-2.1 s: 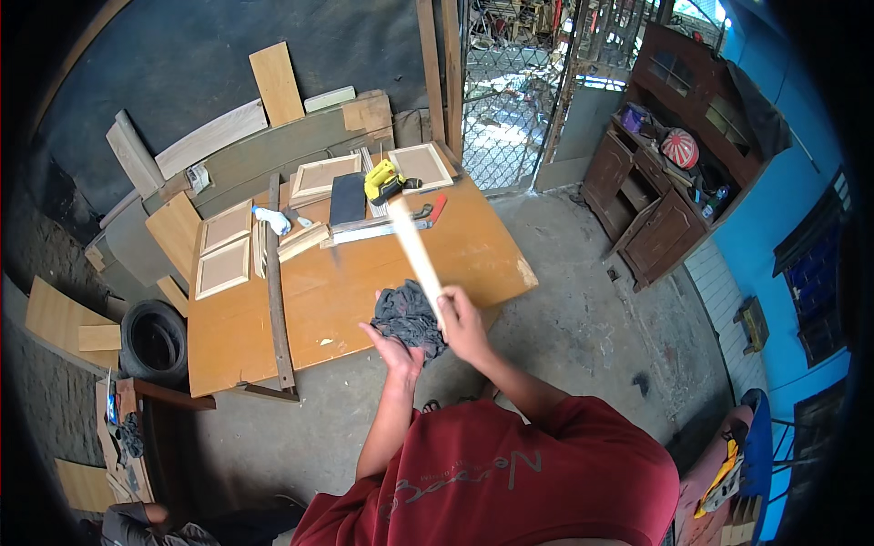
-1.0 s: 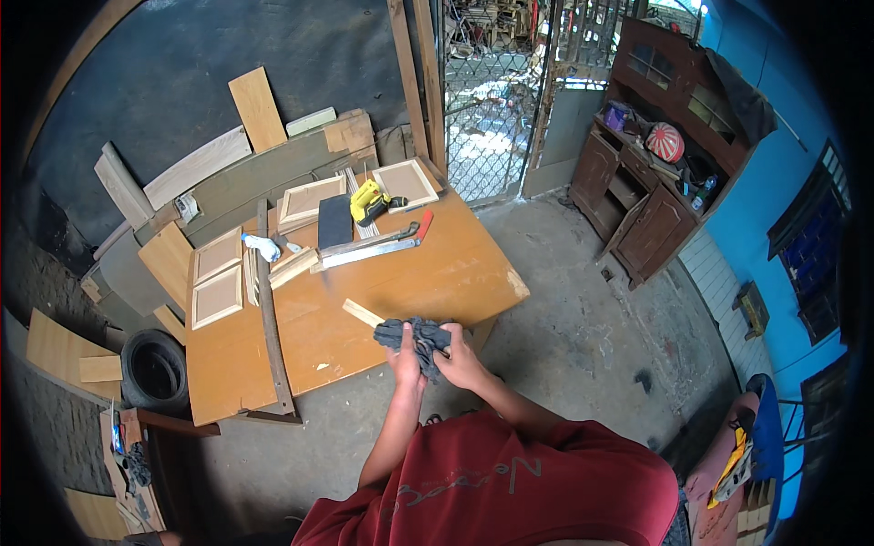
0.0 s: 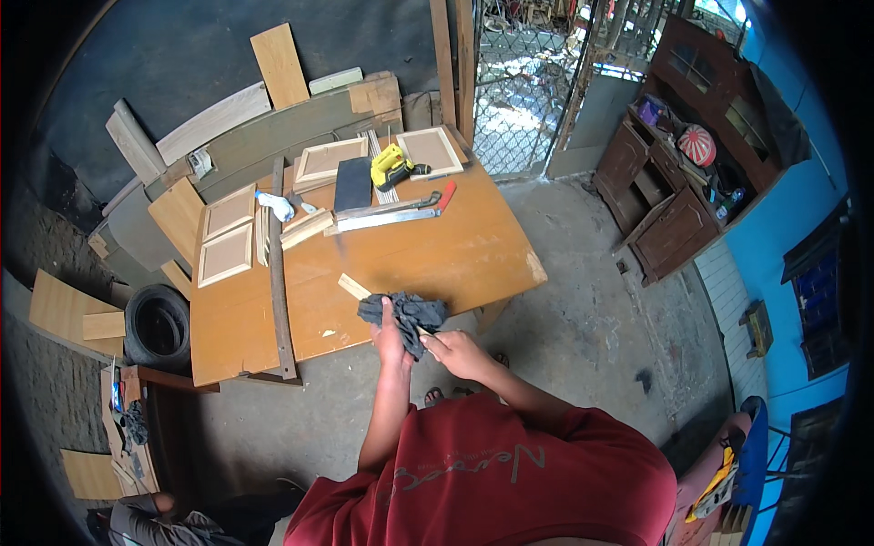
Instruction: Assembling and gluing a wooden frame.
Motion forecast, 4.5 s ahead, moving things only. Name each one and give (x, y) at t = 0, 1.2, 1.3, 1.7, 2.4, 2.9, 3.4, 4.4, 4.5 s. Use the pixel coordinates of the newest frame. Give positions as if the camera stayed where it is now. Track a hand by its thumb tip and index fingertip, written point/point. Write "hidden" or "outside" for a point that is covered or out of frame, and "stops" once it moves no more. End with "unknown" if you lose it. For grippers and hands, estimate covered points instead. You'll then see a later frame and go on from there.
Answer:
dark gray rag: (404, 317) (365, 307) (373, 308) (363, 321) (400, 307) (451, 217) (461, 221) stops
long pale wooden strip: (388, 308) (481, 239) (465, 237) (325, 295) (455, 325) (561, 225) (460, 247) (340, 261) (338, 259)
left hand: (385, 299)/(392, 297) (323, 310)/(339, 285) (325, 315)/(340, 287) (320, 326)/(345, 296) (359, 294)/(387, 285) (422, 192)/(444, 187) (446, 233)/(454, 238) (320, 259)/(326, 253) (329, 258)/(334, 253)
right hand: (425, 338)/(440, 354) (482, 329)/(472, 321) (459, 326)/(451, 309) (382, 330)/(372, 310) (503, 331)/(495, 341) (583, 269)/(566, 257) (504, 257)/(497, 266) (370, 266)/(373, 279) (366, 265)/(367, 278)

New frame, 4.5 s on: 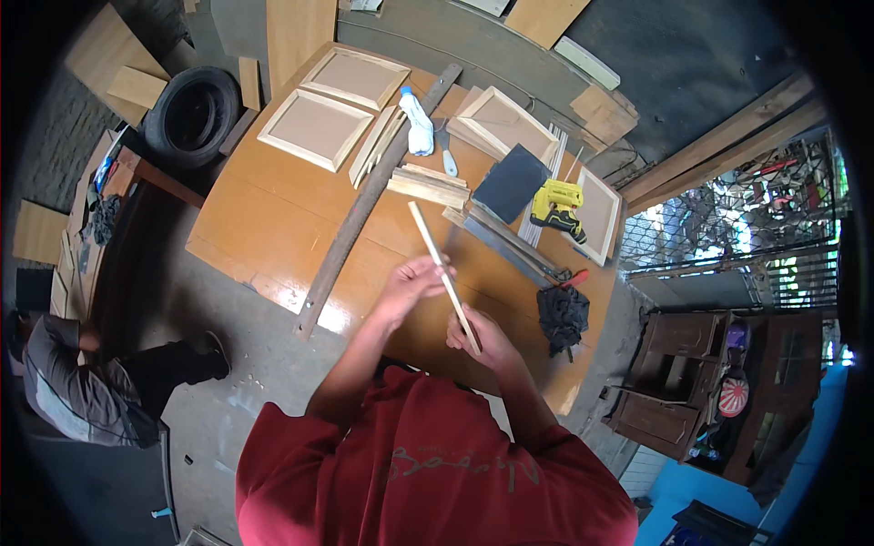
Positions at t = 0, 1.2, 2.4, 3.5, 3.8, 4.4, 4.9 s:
long pale wooden strip: (444, 277) (475, 240) stops
long mitered wooden strip: hidden (384, 162) (493, 296) (474, 286) (452, 280) (459, 294) (480, 278)
long mitered wooden strip: (371, 141) (371, 141) (371, 141) (371, 141) (374, 138) (369, 185) (408, 284)
left hand: (435, 268)/(443, 260) (354, 184)/(359, 198) (436, 341)/(440, 335) (353, 206)/(350, 207) (361, 178)/(353, 167) (349, 232)/(355, 236) (381, 313)/(381, 309)
right hand: (464, 307)/(456, 323) (476, 273)/(481, 263) (479, 302)/(478, 296) (464, 319)/(469, 311) (442, 320)/(446, 309) (458, 327)/(469, 316) (489, 302)/(496, 287)

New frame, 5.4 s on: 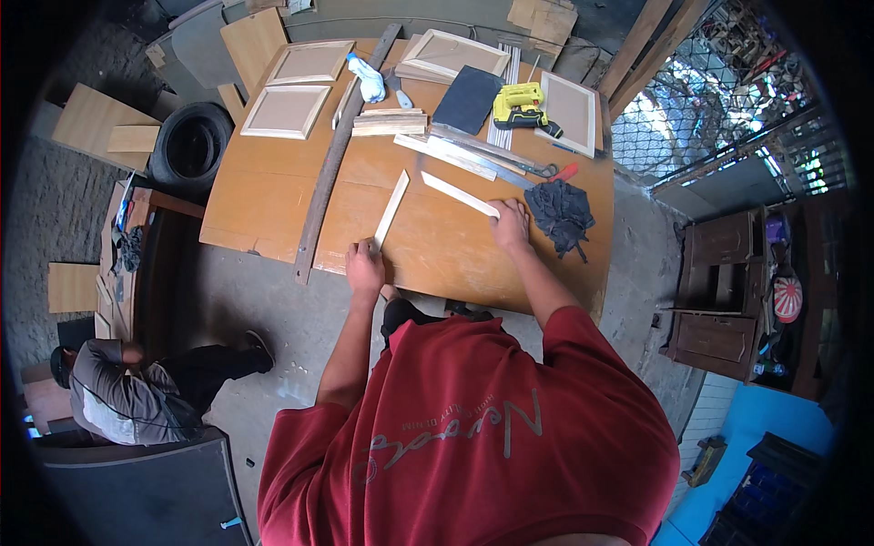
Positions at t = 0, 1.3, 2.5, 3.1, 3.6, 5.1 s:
long mitered wooden strip: (460, 195) (447, 180) stops
short mitered wooden strip: hidden hidden (417, 244) (384, 278) (342, 309) (426, 274)
short mitered wooden strip: hidden hidden (435, 228) (479, 279) (456, 323) (493, 218)
left hand: (378, 255)/(370, 240) (364, 215)/(352, 207) (405, 266)/(407, 262) (373, 301)/(375, 301) (344, 330)/(342, 335) (409, 281)/(417, 259)
right hand: (492, 216)/(490, 204) (470, 209)/(477, 190) (427, 239)/(429, 234) (475, 284)/(480, 270) (453, 325)/(459, 313) (478, 238)/(490, 218)

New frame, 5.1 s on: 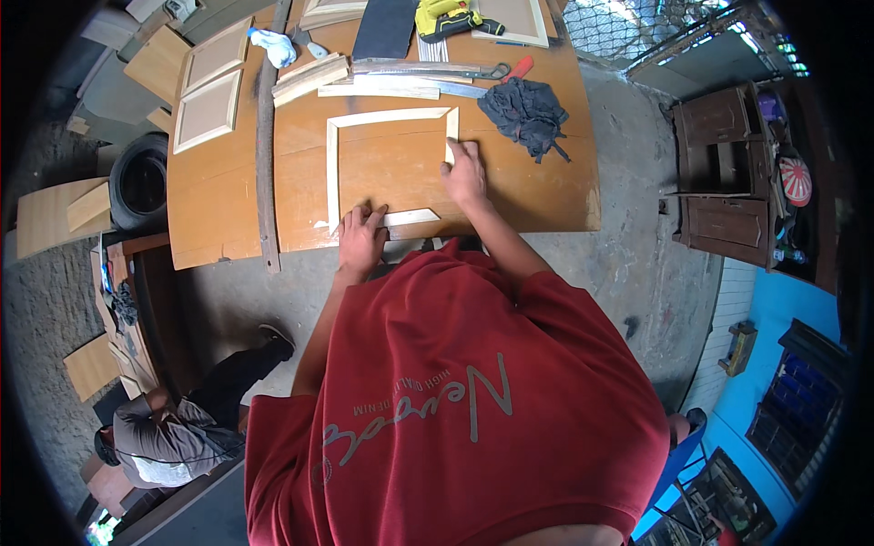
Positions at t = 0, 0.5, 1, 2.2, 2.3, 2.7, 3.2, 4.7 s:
short mitered wooden strip: (399, 218) (406, 212) (414, 194) (410, 190) (410, 190) (411, 192) (405, 186) (412, 189)
left hand: (384, 231)/(383, 206) (389, 223)/(393, 203) (397, 208)/(399, 190) (356, 211)/(320, 189) (353, 215)/(324, 193) (400, 201)/(398, 183) (410, 194)/(413, 195) (415, 196)/(411, 176)
right hand: (443, 165)/(450, 140) (445, 168)/(449, 143) (467, 154)/(464, 139) (451, 199)/(453, 164) (453, 200)/(453, 165) (475, 174)/(479, 147) (436, 205)/(435, 182) (454, 189)/(449, 174)

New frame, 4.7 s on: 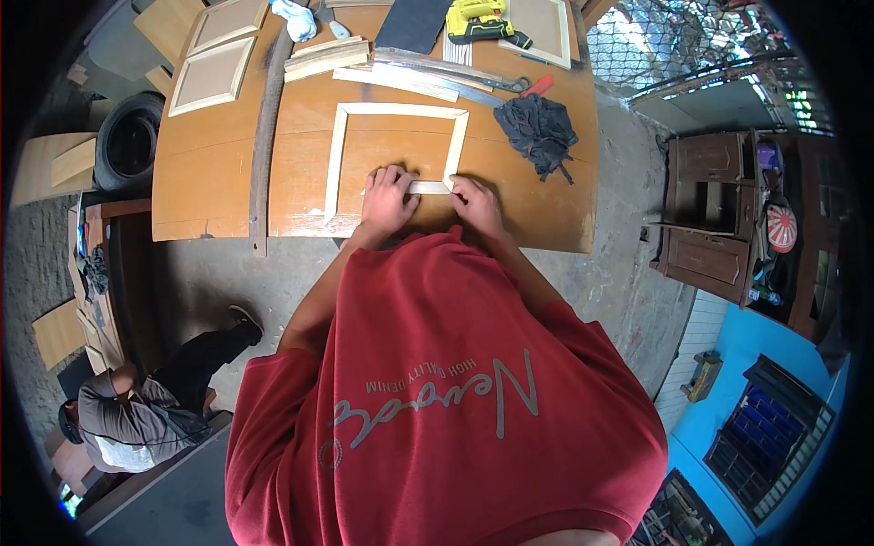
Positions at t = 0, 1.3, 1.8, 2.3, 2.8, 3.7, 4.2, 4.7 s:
left hand: (415, 196)/(414, 174) (316, 191)/(312, 183) (327, 183)/(314, 173) (416, 197)/(417, 177) (419, 199)/(419, 185) (422, 200)/(422, 185) (421, 197)/(415, 166) (298, 220)/(271, 211)
right hand: (454, 193)/(452, 177) (455, 133)/(468, 124) (457, 131)/(468, 120) (469, 131)/(477, 121) (470, 135)/(476, 124) (458, 170)/(467, 147) (459, 170)/(469, 150) (471, 193)/(477, 178)

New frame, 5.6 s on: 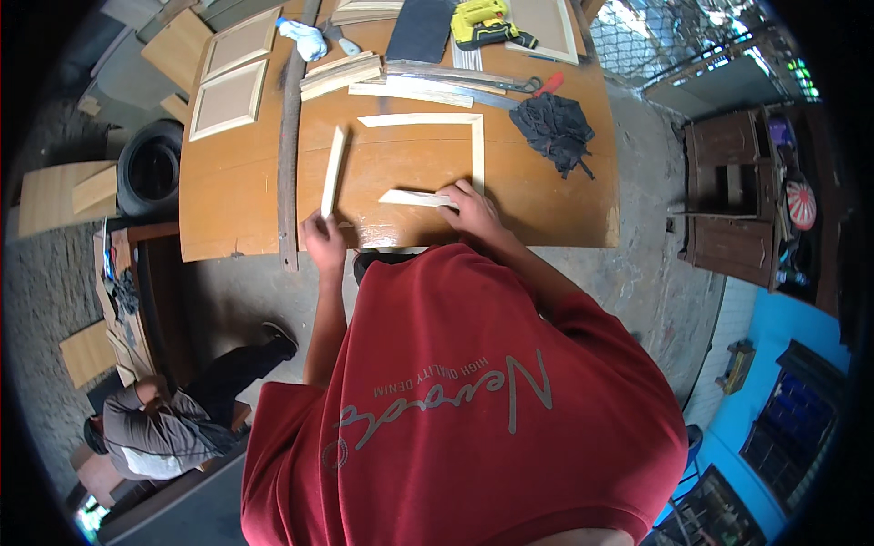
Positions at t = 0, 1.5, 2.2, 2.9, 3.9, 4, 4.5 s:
long mitered wooden strip: (332, 173) (196, 235) (200, 239) (203, 233) (415, 213) (417, 212) (422, 211)
short mitered wooden strip: (418, 199) (381, 143) (378, 142) (376, 143) (362, 157) stops
left hand: (334, 215)/(324, 211) (220, 264)/(218, 259) (226, 268)/(222, 264) (228, 264)/(224, 259) (377, 221)/(380, 207) (379, 220)/(382, 208) (369, 222)/(366, 208)
right hand: (442, 209)/(442, 196) (375, 166)/(392, 165) (375, 164)/(393, 164) (374, 163)/(394, 162) (489, 215)/(496, 208) (483, 217)/(491, 206) (479, 225)/(483, 214)

